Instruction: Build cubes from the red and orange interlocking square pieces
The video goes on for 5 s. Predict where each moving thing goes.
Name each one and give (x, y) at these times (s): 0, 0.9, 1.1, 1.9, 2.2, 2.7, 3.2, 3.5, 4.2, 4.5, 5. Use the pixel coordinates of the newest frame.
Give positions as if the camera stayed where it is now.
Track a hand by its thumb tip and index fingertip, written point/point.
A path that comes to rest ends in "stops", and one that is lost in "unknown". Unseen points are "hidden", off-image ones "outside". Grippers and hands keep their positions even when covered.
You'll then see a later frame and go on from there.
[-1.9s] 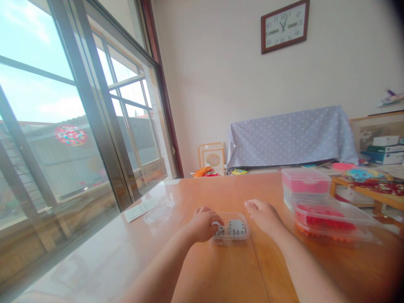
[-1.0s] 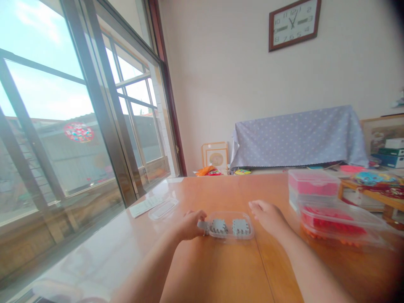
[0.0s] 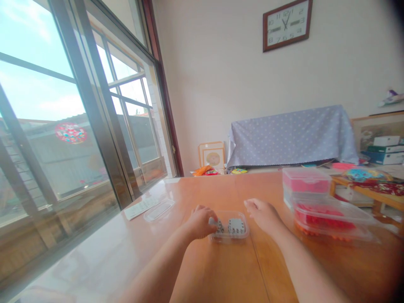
grey interlocking square piece: (198, 228) (197, 228) (197, 224) (235, 221) (236, 221) hidden hidden hidden hidden hidden hidden
grey interlocking square piece: hidden hidden hidden (198, 227) (198, 227) (198, 227) (197, 229) (194, 227) (210, 223) (211, 222) hidden
left hand: (215, 230)/(218, 223) (196, 237)/(199, 221) (194, 229)/(195, 217) (236, 229)/(235, 218) (234, 227)/(234, 218) (190, 223)/(194, 218) (196, 237)/(200, 227) (196, 231)/(196, 223) (210, 228)/(215, 219) (208, 224)/(212, 218) (163, 229)/(164, 222)
right hand: (247, 203)/(245, 207) (246, 204)/(245, 208) (246, 203)/(245, 208) (246, 202)/(247, 210) (246, 203)/(246, 210) (245, 204)/(244, 208) (244, 206)/(243, 210) (244, 206)/(243, 210) (243, 207)/(242, 212) (242, 206)/(242, 210) (189, 239)/(188, 240)

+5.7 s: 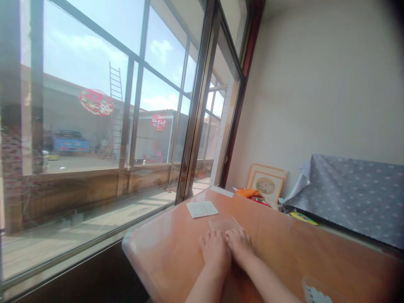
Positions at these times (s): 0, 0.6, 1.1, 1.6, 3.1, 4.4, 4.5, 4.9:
clear plastic container: (319, 293) (319, 293) (319, 293) (319, 293) outside outside stops
clear plastic lid: (224, 226) (246, 259) (276, 256) (352, 283) outside outside stops
pile of grey interlocking pieces: (318, 295) (318, 295) (318, 295) (318, 295) outside outside stops
left hand: (224, 240)/(222, 235) (226, 241)/(226, 232) (257, 241)/(251, 233) (333, 261)/(323, 255) (317, 280)/(309, 281) (333, 281)/(321, 285) (335, 282)/(322, 285) (336, 284)/(325, 288)
right hand: (229, 239)/(225, 239) (251, 290)/(243, 283) outside/(346, 289) outside outside outside outside outside

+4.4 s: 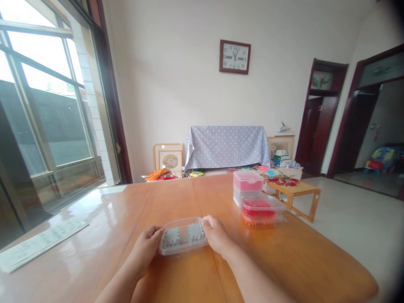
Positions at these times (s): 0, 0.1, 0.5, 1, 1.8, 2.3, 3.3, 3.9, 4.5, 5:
clear plastic container: (184, 239) (184, 239) (183, 240) (182, 239) (181, 244) (192, 237) (266, 200) (265, 201) (262, 200) (259, 201)
clear plastic lid: (184, 232) (184, 232) (183, 232) (182, 231) (182, 235) (193, 227) (265, 193) (264, 194) (262, 193) (259, 194)
pile of grey interlocking pieces: (184, 236) (184, 236) (183, 237) (182, 236) (181, 241) (192, 233) (266, 201) (265, 201) (262, 201) (259, 201)
left hand: (167, 227)/(166, 234) (168, 227)/(166, 234) (166, 230)/(165, 236) (165, 229)/(166, 234) (161, 246)/(157, 251) (173, 239)/(171, 242) (252, 192)/(246, 199) (248, 193)/(245, 200) (234, 198)/(236, 204) (238, 204)/(246, 207)
right hand: (204, 221)/(202, 226) (203, 222)/(202, 227) (203, 222)/(201, 226) (202, 222)/(199, 218) (202, 235)/(202, 243) (216, 233)/(212, 230) (292, 199)/(282, 196) (289, 201)/(281, 198) (299, 203)/(286, 202) (286, 204)/(275, 205)

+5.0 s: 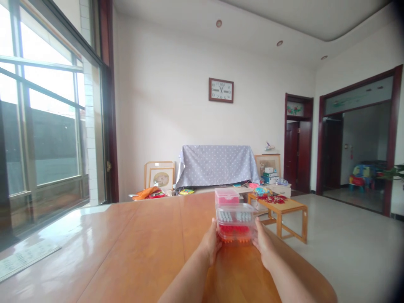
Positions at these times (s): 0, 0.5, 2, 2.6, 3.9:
clear plastic container: (235, 216) (202, 217) (195, 205) (194, 204) (163, 225)
clear plastic lid: (235, 210) (202, 210) (195, 199) (194, 199) (164, 219)
clear boxes of red and orange pieces: (235, 233) (202, 234) (194, 219) stops
pile of grey interlocking pieces: (235, 216) (202, 218) (195, 205) (194, 205) (163, 228)
left hand: (214, 220)/(224, 224) (183, 219)/(195, 226) (175, 215)/(182, 215) (177, 214)/(172, 209) (148, 228)/(151, 228)
right hand: (258, 219)/(251, 221) (224, 222)/(219, 223) unknown

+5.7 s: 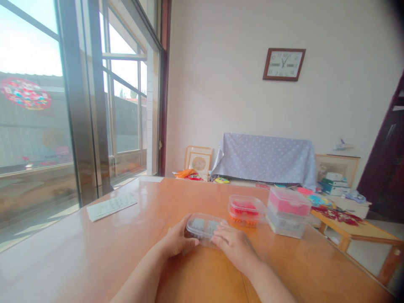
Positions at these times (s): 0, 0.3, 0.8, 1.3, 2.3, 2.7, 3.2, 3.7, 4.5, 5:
clear plastic lid: (205, 224) (205, 225) (204, 224) (202, 221) (203, 222) (201, 222) (201, 223) (207, 222) (211, 221) (216, 223)
left hand: (197, 243)/(193, 217) (198, 235)/(195, 217) (197, 233)/(193, 216) (197, 224)/(196, 212) (195, 231)/(193, 210) (193, 233)/(193, 212) (196, 224)/(194, 217) (208, 246)/(191, 206) (209, 243)/(201, 210) (205, 239)/(197, 209)
right hand: (215, 239)/(211, 237) (216, 239)/(212, 231) (223, 239)/(218, 229) (224, 234)/(216, 231) (222, 230)/(219, 234) (223, 231)/(219, 233) (222, 230)/(218, 231) (218, 232)/(217, 236) (221, 229)/(219, 232) (227, 225)/(225, 229)

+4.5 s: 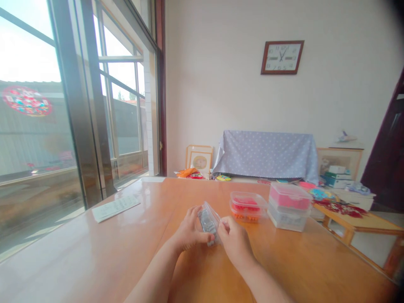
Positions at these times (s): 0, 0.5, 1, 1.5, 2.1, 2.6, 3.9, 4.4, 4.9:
clear plastic container: (208, 226) (205, 225) (201, 226) (200, 222) (200, 208) (180, 206) (164, 202) (181, 203) (182, 203)
clear plastic lid: (213, 218) (219, 219) (220, 220) (225, 217) (228, 217) (228, 213) (184, 205) (181, 207) (180, 208)
pile of grey interlocking pieces: (208, 226) (204, 224) (199, 227) (197, 223) (207, 238) stops
left hand: (211, 239)/(203, 207) (208, 234)/(199, 207) (193, 221)/(192, 213) (200, 219)/(191, 205) (198, 218)/(193, 204) (173, 206)/(170, 209) (161, 206)/(162, 209) (173, 205)/(176, 208) (160, 204)/(173, 203)
right hand: (222, 225)/(221, 228) (228, 221)/(227, 225) (226, 223)/(227, 229) (232, 219)/(232, 224) (236, 218)/(235, 222) (237, 218)/(236, 221) (194, 208)/(197, 207) (187, 204)/(190, 203) (188, 202)/(188, 203)

